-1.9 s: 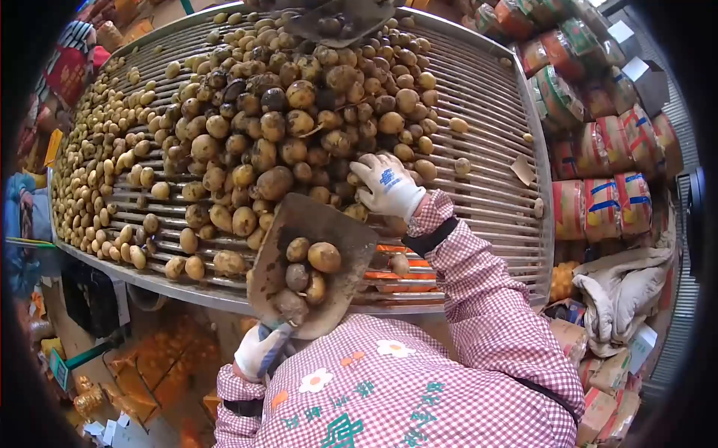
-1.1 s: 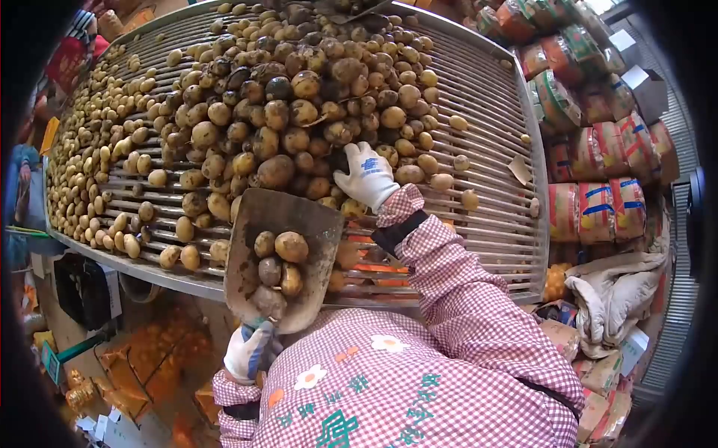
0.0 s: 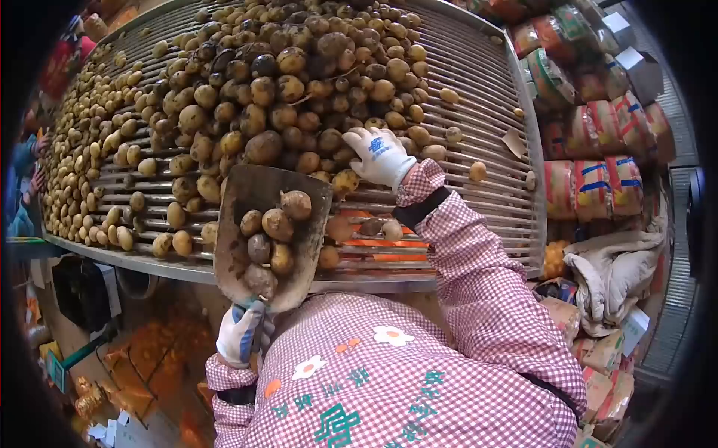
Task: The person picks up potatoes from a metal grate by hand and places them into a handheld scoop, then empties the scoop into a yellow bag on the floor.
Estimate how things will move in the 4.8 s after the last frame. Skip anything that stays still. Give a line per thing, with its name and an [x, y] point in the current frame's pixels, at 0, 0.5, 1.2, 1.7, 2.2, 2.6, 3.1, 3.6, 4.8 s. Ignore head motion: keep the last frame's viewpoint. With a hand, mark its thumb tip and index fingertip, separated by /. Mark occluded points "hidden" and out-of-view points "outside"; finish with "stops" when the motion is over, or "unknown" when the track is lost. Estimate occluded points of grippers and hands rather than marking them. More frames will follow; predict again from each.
metal scoop: [271, 236] [272, 237] [271, 237] [218, 233] [169, 201] [160, 189] [158, 174] stops
round tan potato: [277, 224] [277, 224] [278, 226] [227, 222] [175, 189] [166, 180] [164, 167] stops
small brown potato: [251, 223] [252, 223] [250, 223] [199, 223] [156, 188] [151, 176] [151, 163] stops
dark gray potato: [259, 249] [259, 248] [258, 250] [209, 248] [161, 211] [152, 196] [149, 184] stops
oval golden potato: [282, 259] [281, 259] [280, 260] [230, 254] [175, 220] [163, 208] hidden hidden hidden
muddy gray-brown potato: [260, 280] [260, 280] [258, 282] [213, 279] [159, 241] [145, 225] [142, 211] stops
rough brown potato: [296, 204] [297, 204] [300, 210] [242, 202] [191, 173] [182, 167] [179, 155] stops
oblong blemished potato: [346, 181] [340, 160] [324, 193] [268, 182] [220, 158] [211, 155] [208, 145] stops
left hand: [255, 301]/[262, 308] [255, 303]/[261, 309] [253, 306]/[259, 308] [211, 304]/[219, 309] [153, 263]/[162, 272] [139, 247]/[144, 255] [134, 230]/[140, 239] stops
right hand: [350, 162]/[347, 136] [336, 179]/[336, 157] [360, 209]/[368, 175] [257, 91]/[263, 58] [252, 79]/[271, 37] [188, 105]/[199, 67] [166, 115]/[180, 92] [222, 62]/[215, 56] [201, 60]/[203, 37]

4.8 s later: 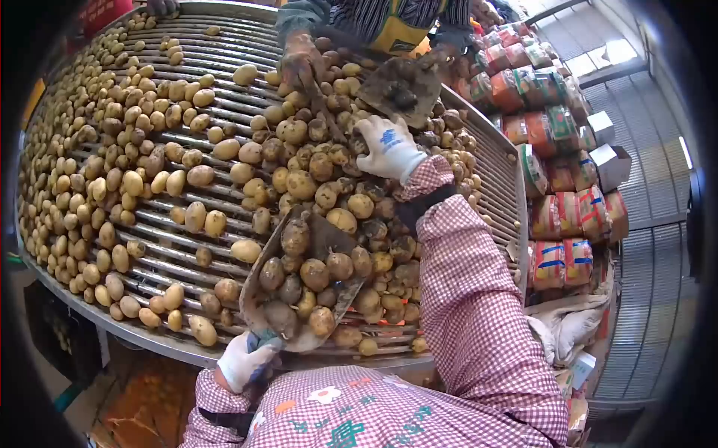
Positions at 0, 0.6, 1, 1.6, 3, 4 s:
metal scoop: [301, 280] [305, 283] [302, 284] [302, 282] [300, 280] [260, 413]
round tan potato: [314, 274] [316, 276] [314, 275] [313, 275] [296, 274] hidden
muddy gray-brown potato: [280, 318] [283, 319] [283, 320] [283, 320] [280, 319] [282, 430]
left hand: [276, 344]/[278, 345] [278, 344]/[278, 345] [279, 345]/[279, 349] [279, 348]/[281, 349] [278, 345]/[278, 348] [294, 445]/[295, 432]
right hand: [360, 158]/[362, 126] [378, 202]/[370, 176] [354, 241]/[335, 207] [332, 180]/[313, 156] [287, 200]/[279, 173] [346, 381]/[330, 376]

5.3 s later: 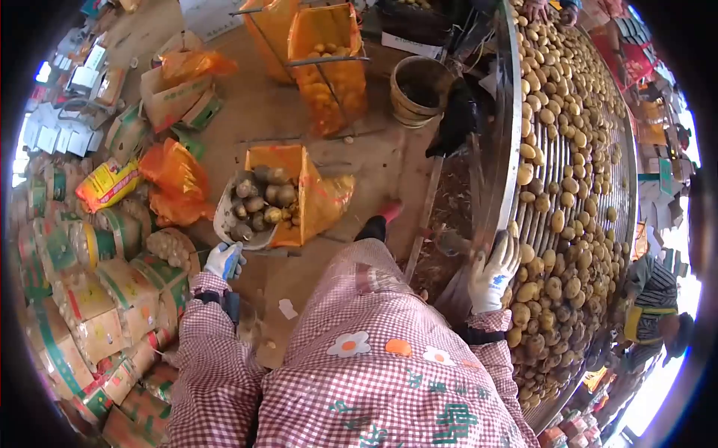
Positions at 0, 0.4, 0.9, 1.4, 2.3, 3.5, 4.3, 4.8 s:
metal scoop: [252, 208] [238, 205] [307, 151] [501, 190] [549, 242] [559, 214] [576, 206] [571, 202]
knobby brown potato: hidden hidden hidden [548, 348] [541, 344] [565, 204] [582, 205] [577, 194]
lobed tan potato: hidden hidden hidden hidden hidden hidden [599, 264] [571, 222]
left hand: [240, 242]/[238, 249] [227, 242]/[212, 225] [276, 206]/[276, 205] [456, 209]/[445, 204] [542, 202]/[535, 199] [549, 193]/[533, 190] [565, 172]/[558, 172] [563, 167]/[554, 167]
right hand: [483, 253]/[509, 232] [481, 253]/[506, 233] [486, 256]/[514, 241] [525, 337]/[544, 340] [540, 335]/[534, 362] [584, 299]/[597, 302] [597, 270]/[604, 266] [596, 253]/[597, 256]

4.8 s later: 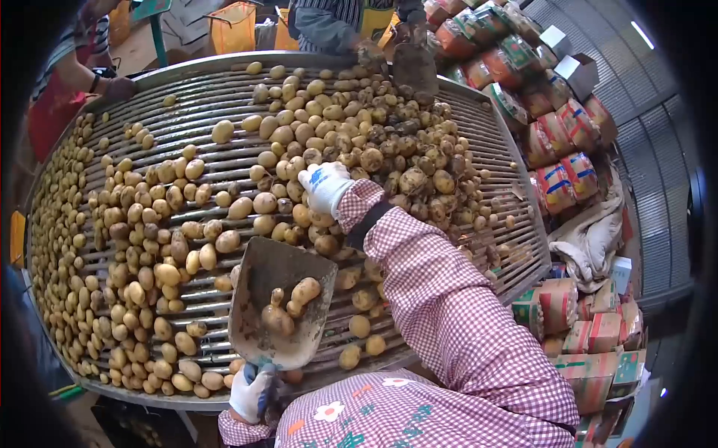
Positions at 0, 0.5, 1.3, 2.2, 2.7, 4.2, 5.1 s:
metal scoop: [280, 304] [281, 297] [280, 295] [283, 296] [281, 293] [310, 323] [350, 318]
knobby brown potato: [277, 320] [278, 313] [276, 309] [280, 313] [279, 310] [305, 344] [348, 339]
lobed tan potato: [305, 292] [303, 283] [300, 281] [303, 282] [304, 276] [326, 306] [363, 302]
spotted yellow potato: hidden hidden hidden hidden [289, 287] [288, 299] [334, 295]
left hand: [269, 366]/[272, 367] [270, 359]/[274, 361] [267, 357]/[271, 360] [273, 358]/[276, 358] [270, 355]/[278, 359] [296, 384]/[297, 385] [342, 377]/[340, 376]
right hand: [310, 197]/[308, 182] [325, 179]/[317, 156] [308, 201]/[293, 170] [365, 142]/[375, 123] [326, 247]/[313, 215] [396, 239]/[404, 219] [448, 268]/[459, 249]

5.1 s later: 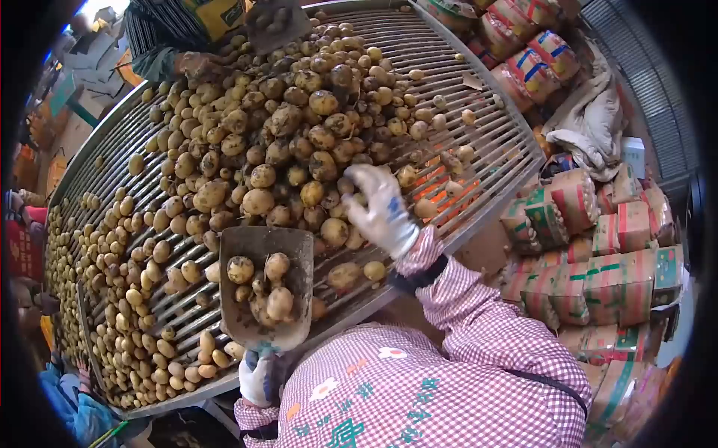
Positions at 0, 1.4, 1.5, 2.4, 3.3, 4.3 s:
metal scoop: [266, 287] [272, 285] [271, 285] [264, 288] [268, 299] [279, 295]
knobby brown potato: [263, 310] [273, 309] [273, 310] [270, 312] [276, 323] [282, 322]
spotted yellow potato: [240, 269] [244, 274] [243, 276] [237, 282] [239, 296] [247, 292]
left hand: [270, 351]/[274, 349] [292, 343]/[294, 345] [293, 345]/[294, 346] [296, 343]/[299, 345] [301, 352]/[304, 352] [307, 353]/[309, 353]
right hand: [345, 201]/[353, 172] [381, 112]/[383, 97] [374, 99]/[378, 79] [317, 174]/[311, 127] [281, 136]/[271, 116] [306, 201]/[289, 178]

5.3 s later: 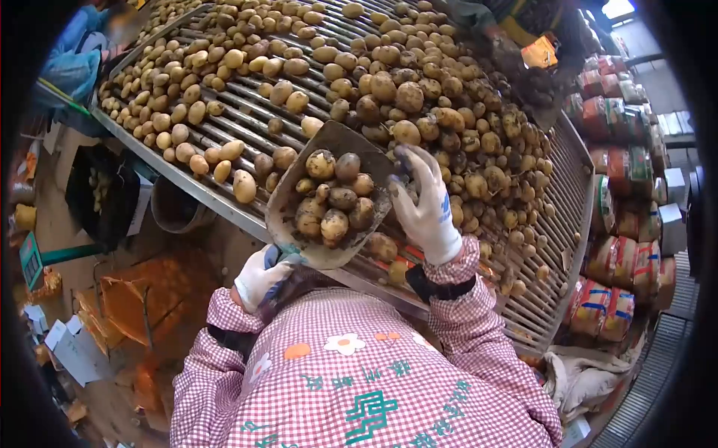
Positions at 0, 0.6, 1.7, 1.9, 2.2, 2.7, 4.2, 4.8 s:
metal scoop: [329, 196] [245, 194] [241, 414] [251, 409] [250, 403] [227, 421] [363, 187] [361, 205]
lobed tan potato: [361, 185] [268, 172] hidden hidden hidden hidden hidden hidden
spotted yellow potato: [321, 165] [228, 165] [227, 420] hidden hidden hidden hidden hidden
left hand: [293, 262]/[298, 253] [231, 269]/[240, 264] [272, 433]/[273, 428] [284, 422]/[270, 426] [280, 424]/[267, 427] [254, 420]/[241, 422] [243, 113]/[253, 86] [207, 29]/[214, 14]
right hand: [393, 183]/[405, 150] [335, 222]/[335, 190] [249, 236]/[222, 214] [249, 233]/[228, 208] [249, 232]/[226, 209] [240, 244]/[225, 208] [334, 249]/[339, 231] [333, 248]/[351, 240]

